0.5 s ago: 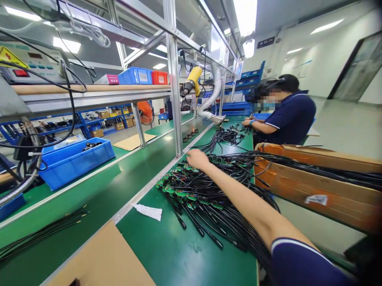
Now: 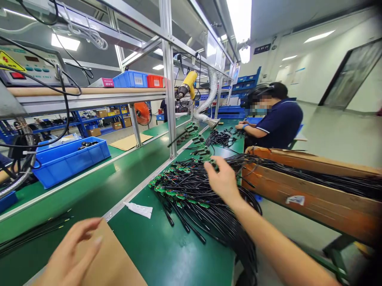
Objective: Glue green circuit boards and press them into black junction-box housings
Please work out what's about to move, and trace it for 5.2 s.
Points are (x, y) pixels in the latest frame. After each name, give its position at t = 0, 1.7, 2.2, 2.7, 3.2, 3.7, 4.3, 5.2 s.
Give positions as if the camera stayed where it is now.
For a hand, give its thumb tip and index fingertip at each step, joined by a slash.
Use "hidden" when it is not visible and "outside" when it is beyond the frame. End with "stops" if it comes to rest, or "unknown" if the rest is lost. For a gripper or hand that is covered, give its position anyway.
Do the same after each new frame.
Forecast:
round green circuit board with cables: hidden hidden outside hidden outside outside outside (50, 284)
left hand: (100, 240)/(100, 224) outside/(15, 232) outside/(84, 274) unknown
right hand: (206, 162)/(205, 159) (93, 214)/(113, 208) unknown

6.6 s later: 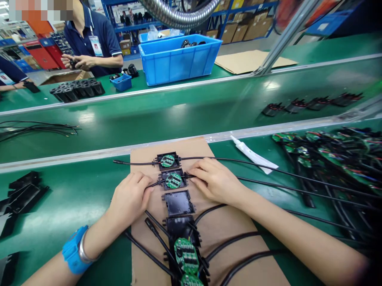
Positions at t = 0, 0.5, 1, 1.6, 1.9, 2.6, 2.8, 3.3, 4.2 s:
round green circuit board with cables: (186, 255) (194, 274) (183, 212) (177, 201) stops
round green circuit board with cables: hidden hidden outside outside outside (183, 252) (183, 245) (178, 233) (177, 231)
round green circuit board with cables: (191, 281) (191, 281) (191, 281) (191, 281) (191, 281) (191, 281) (191, 281) (191, 281) outside
left hand: (152, 188)/(152, 187) (166, 237)/(169, 243) (156, 209)/(158, 212) (165, 252)/(170, 244) (167, 260)/(177, 256) (158, 267)/(162, 269) (156, 261)/(153, 271) (149, 237)/(154, 224) outside
right hand: (195, 178)/(191, 179) (191, 278)/(196, 273) (200, 201)/(195, 199) (207, 250)/(208, 252) outside (201, 238)/(196, 231) (204, 235)/(203, 226) (210, 230)/(197, 227) (226, 270)/(215, 270)

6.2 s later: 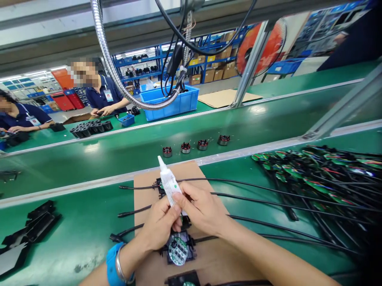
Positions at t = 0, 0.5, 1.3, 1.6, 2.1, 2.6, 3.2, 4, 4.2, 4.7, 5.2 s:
white glue tube: (171, 185) (164, 175) (156, 159) (155, 161) (161, 161) (163, 158) (171, 158) (168, 174) (171, 175) (170, 173) (170, 186)
left hand: (180, 203)/(180, 212) (171, 185)/(164, 204) (172, 212)/(174, 196) (172, 212)/(173, 196) (172, 212)/(173, 196) (172, 212)/(173, 197) (171, 228)/(175, 213) (171, 234)/(176, 213) (172, 235)/(176, 214) (171, 234)/(176, 214) (168, 257)/(179, 241)
right hand: (175, 194)/(181, 203) (177, 183)/(160, 172) (148, 152)/(155, 162) (145, 154)/(156, 165) (151, 155)/(161, 165) (153, 152)/(163, 162) (162, 152)/(168, 166) (159, 171)/(168, 184) (162, 171)/(170, 183) (161, 169)/(168, 181) (163, 181)/(173, 197)

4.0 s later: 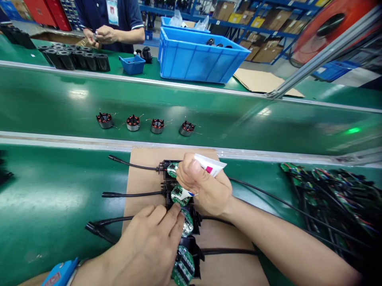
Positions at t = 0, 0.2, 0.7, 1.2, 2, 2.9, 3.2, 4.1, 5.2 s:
white glue tube: (204, 170) (212, 174) (206, 167) (226, 210) (240, 224) outside outside outside hidden
left hand: (175, 241)/(185, 213) (175, 243)/(184, 214) (173, 241)/(184, 213) (165, 271)/(182, 250) (160, 285)/(182, 249) outside outside outside outside
right hand: (192, 161)/(195, 182) (200, 164)/(201, 184) (193, 158)/(194, 177) (219, 197)/(214, 219) (228, 210)/(226, 231) outside outside outside unknown

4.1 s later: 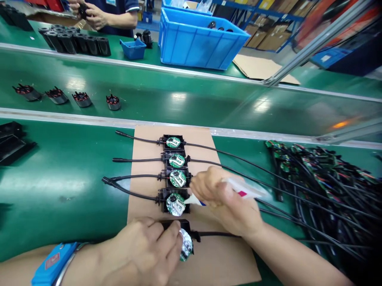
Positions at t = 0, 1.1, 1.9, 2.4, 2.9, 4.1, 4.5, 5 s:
white glue tube: (234, 192) (243, 262) (244, 256) hidden hidden (240, 144) stops
round green circuit board with cables: (184, 244) (184, 244) (184, 244) hidden hidden (185, 235) (179, 237) (174, 232)
left hand: (171, 255)/(184, 238) outside/(179, 276) outside/(176, 277) unknown
right hand: (226, 186)/(221, 202) (229, 283)/(226, 284) outside/(232, 282) unknown

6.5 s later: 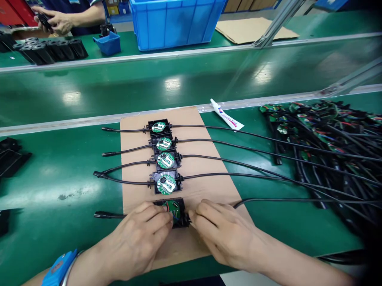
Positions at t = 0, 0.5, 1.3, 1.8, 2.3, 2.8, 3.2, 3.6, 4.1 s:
left hand: (159, 234)/(176, 227) (160, 237)/(175, 226) (165, 240)/(184, 215) (148, 206)/(164, 196) (146, 186)/(150, 187) (149, 182)/(153, 186) (144, 187)/(153, 186) (148, 197)/(162, 181) (158, 193)/(173, 188)
right hand: (204, 224)/(197, 232) (198, 222)/(198, 232) (194, 208)/(194, 218) (192, 186)/(183, 184) (197, 189)/(201, 199) (186, 185)/(179, 185) (180, 187)/(175, 189) (184, 188)/(173, 183) (193, 184)/(187, 189)

